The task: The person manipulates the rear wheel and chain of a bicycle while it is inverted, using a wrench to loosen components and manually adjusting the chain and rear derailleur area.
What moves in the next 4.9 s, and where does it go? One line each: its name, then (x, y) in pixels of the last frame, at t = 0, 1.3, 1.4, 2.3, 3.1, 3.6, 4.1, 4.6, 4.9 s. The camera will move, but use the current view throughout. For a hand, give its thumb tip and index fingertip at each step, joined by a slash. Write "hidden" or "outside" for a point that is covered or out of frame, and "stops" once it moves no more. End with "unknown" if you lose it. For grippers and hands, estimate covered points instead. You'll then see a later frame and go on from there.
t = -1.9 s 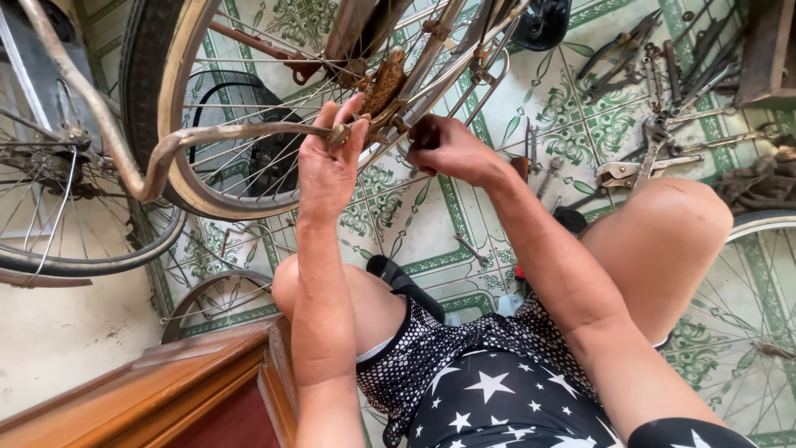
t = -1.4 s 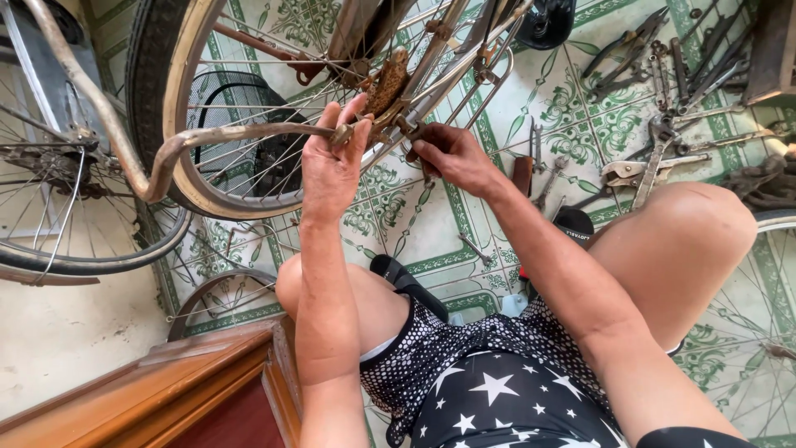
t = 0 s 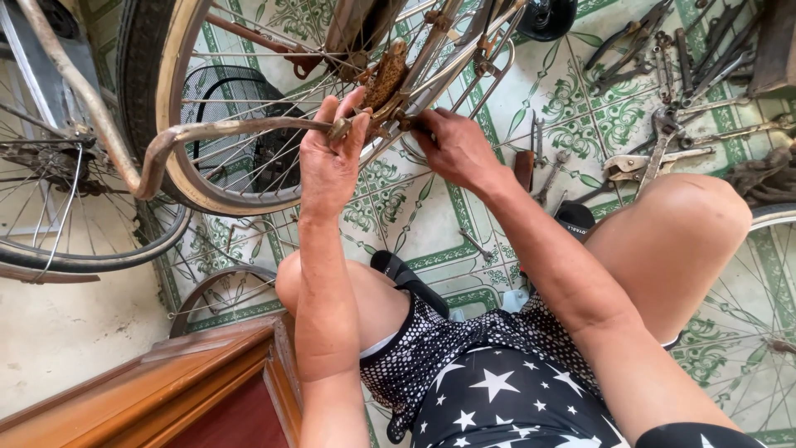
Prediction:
old rusty bicycle: (363, 52) (361, 54) (360, 53) (360, 55) (357, 57) (382, 43) (374, 52) (363, 52) (356, 52)
steel wrench: (420, 128) (418, 140) (419, 140) (420, 134) (397, 183) (423, 133) (418, 136) (433, 134) (410, 168)
left hand: (363, 121)/(359, 102) (362, 122)/(358, 104) (363, 122)/(361, 106) (363, 123)/(359, 105) (362, 123)/(357, 104) (369, 119)/(363, 107) (361, 130)/(355, 120) (357, 123)/(350, 99) (361, 124)/(354, 103)
right hand: (412, 135)/(408, 127) (404, 144)/(405, 145) (406, 143)/(406, 142) (414, 140)/(408, 132) (395, 148)/(390, 160) (415, 144)/(417, 152) (414, 140)/(416, 130) (424, 140)/(421, 137) (398, 150)/(401, 161)

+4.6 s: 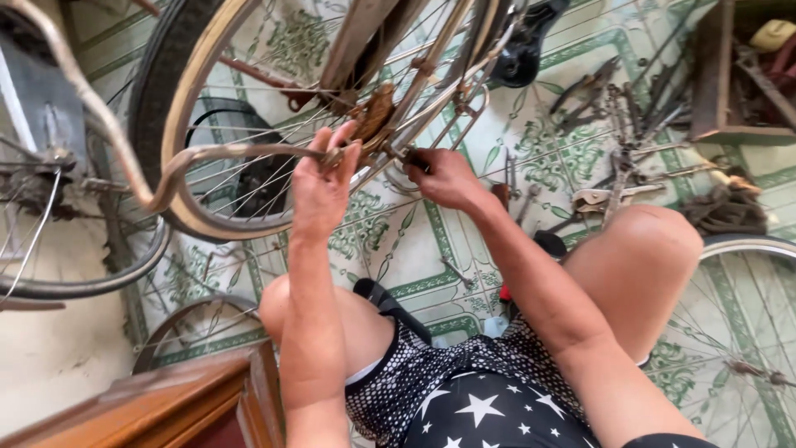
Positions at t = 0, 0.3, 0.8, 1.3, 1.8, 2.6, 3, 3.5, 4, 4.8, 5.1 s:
old rusty bicycle: (354, 87) (347, 87) (350, 89) (346, 85) (359, 88) (341, 96) (343, 96) (348, 96) (349, 103) (341, 137) (344, 132)
steel wrench: (417, 162) (395, 193) (403, 160) (410, 158) (412, 197) (402, 185) (397, 192) (401, 183) (415, 165) (409, 167) (448, 167)
left hand: (348, 150)/(340, 128) (351, 151)/(345, 132) (354, 150)/(348, 134) (354, 147)/(348, 131) (370, 156)/(366, 135) (363, 152)/(356, 131) (364, 153)/(355, 130) (364, 151)/(354, 130) (367, 155)/(360, 132) (361, 151)/(352, 129) (361, 153)/(350, 129)
right hand: (408, 167)/(405, 165) (384, 176)/(387, 187) (399, 163)/(400, 159) (401, 164)/(408, 165) (396, 156)/(396, 176) (390, 154)/(396, 169) (394, 148)/(390, 170) (386, 161)/(392, 159) (394, 161)/(401, 161) (389, 163)/(390, 151) (428, 159)/(430, 151)

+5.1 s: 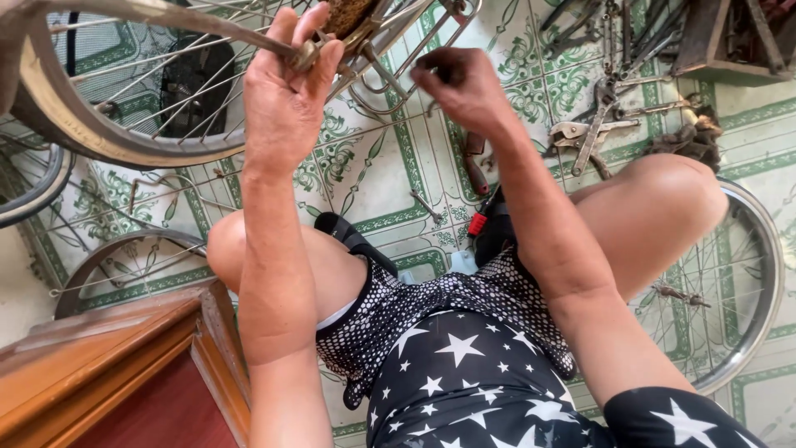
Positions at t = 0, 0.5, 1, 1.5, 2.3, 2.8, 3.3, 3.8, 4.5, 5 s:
old rusty bicycle: (321, 10) outside outside outside outside outside outside outside outside (453, 16)
steel wrench: (438, 90) (576, 78) (500, 119) (521, 142) (292, 225) (398, 198) (408, 163) (431, 57) (423, 62) hidden
black wire mesh basket: (155, 77) (155, 77) (155, 77) (155, 77) (155, 77) (159, 50) (153, 61) (229, 69) stops
left hand: (338, 53)/(323, 16) (364, 60)/(335, 6) (365, 72)/(341, 27) (436, 160)/(424, 119) (267, 247)/(245, 218) (140, 104)/(102, 89) (155, 149)/(144, 134) (237, 151)/(210, 101) (258, 157)/(221, 125) (328, 212)/(309, 209)
right hand: (416, 76)/(418, 67) (562, 53)/(566, 51) (482, 124)/(490, 132) (500, 127)/(508, 120) (287, 243)/(289, 232) (349, 185)/(356, 177) (383, 149)/(388, 149) (412, 66)/(424, 37) (416, 59)/(425, 71) (461, 109)/(459, 97)

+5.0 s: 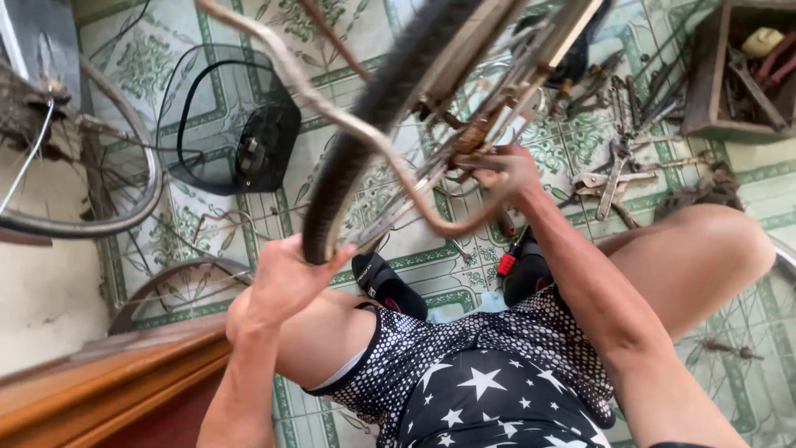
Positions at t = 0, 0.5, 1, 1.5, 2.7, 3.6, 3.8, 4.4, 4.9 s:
old rusty bicycle: (466, 100) (502, 114) (473, 121) (584, 162) (597, 185) (554, 150) stops
steel wrench: hidden hidden hidden hidden hidden outside (307, 385) (386, 79) (419, 122)
left hand: (350, 255)/(333, 251) (381, 288)/(359, 231) (57, 365)/(66, 341) (320, 242)/(321, 245) (318, 256)/(319, 261) (441, 427)/(437, 413) (350, 385)/(359, 341) (393, 101)/(402, 78) (447, 150)/(439, 164)
right hand: (478, 170)/(476, 159) (521, 166)/(516, 174) (494, 155)/(486, 151) (618, 155)/(611, 153) (589, 230)/(592, 216) outside (483, 434)/(479, 394) (441, 332)/(443, 326) (443, 331)/(448, 325)

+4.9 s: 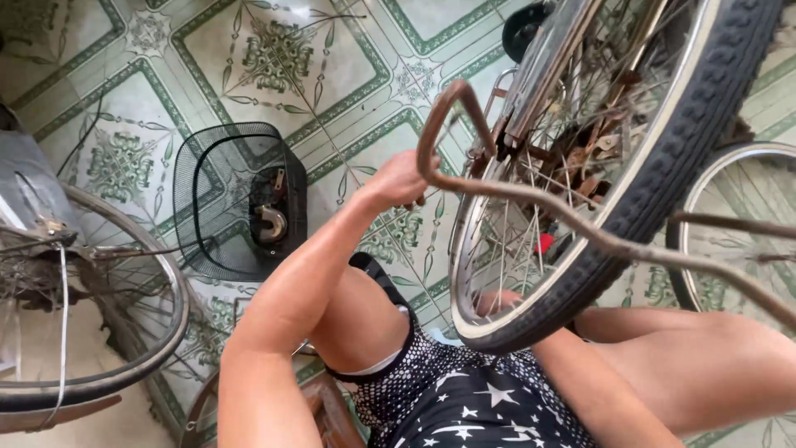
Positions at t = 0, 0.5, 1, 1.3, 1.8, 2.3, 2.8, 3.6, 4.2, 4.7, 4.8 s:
old rusty bicycle: (560, 131) (560, 131) (560, 131) (548, 132) (543, 137) (549, 139) (546, 142) (546, 138) (544, 138) (547, 123) (555, 126)
steel wrench: (403, 145) (439, 172) (445, 171) (445, 166) (448, 165) (450, 164) (446, 164) (436, 163) (458, 125) (464, 88) (473, 88)
left hand: (436, 162)/(430, 177) (443, 180)/(437, 188) (434, 184)/(444, 182) (433, 178)/(466, 167) (428, 177)/(456, 171) (441, 177)/(469, 172) (438, 174)/(451, 175) (447, 177)/(473, 147) (468, 121)/(473, 120) (480, 85)/(473, 96) (484, 89)/(475, 99)
right hand: (476, 335)/(477, 327) (547, 277)/(548, 267) (560, 252)/(552, 249) (596, 224)/(602, 211) (578, 228)/(583, 221) (565, 233)/(572, 224) (577, 242)/(578, 214) (558, 249)/(571, 227) (602, 234)/(583, 193) (617, 210)/(584, 180) (614, 186)/(585, 162)

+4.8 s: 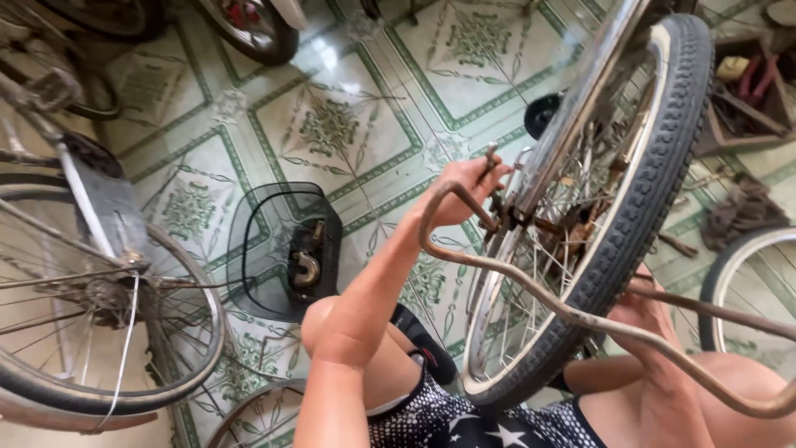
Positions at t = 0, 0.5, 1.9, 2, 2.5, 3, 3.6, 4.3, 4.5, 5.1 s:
old rusty bicycle: (566, 205) (573, 214) (557, 216) (556, 215) (554, 214) (554, 216) (558, 213) (562, 218) (560, 215) (549, 215)
steel wrench: (493, 172) (499, 189) (506, 160) (503, 157) (466, 163) (478, 191) (502, 163) (478, 145) (481, 169) (494, 199)
left hand: (501, 172)/(495, 180) (514, 193)/(516, 183) (515, 170)/(511, 156) (513, 168)/(511, 159) (478, 159)/(467, 140) (485, 196)/(481, 175) (518, 171)/(512, 147) (485, 136)/(487, 121) (495, 170)/(494, 145) (503, 212)/(513, 195)
right hand: (623, 260)/(597, 238) (624, 239)/(602, 228) (594, 294)/(584, 278) (611, 290)/(589, 273) (569, 300)/(573, 290) (563, 298)/(567, 294) (585, 287)/(580, 272) (578, 304)/(582, 298) (579, 307)/(585, 305) (571, 311)/(578, 307)

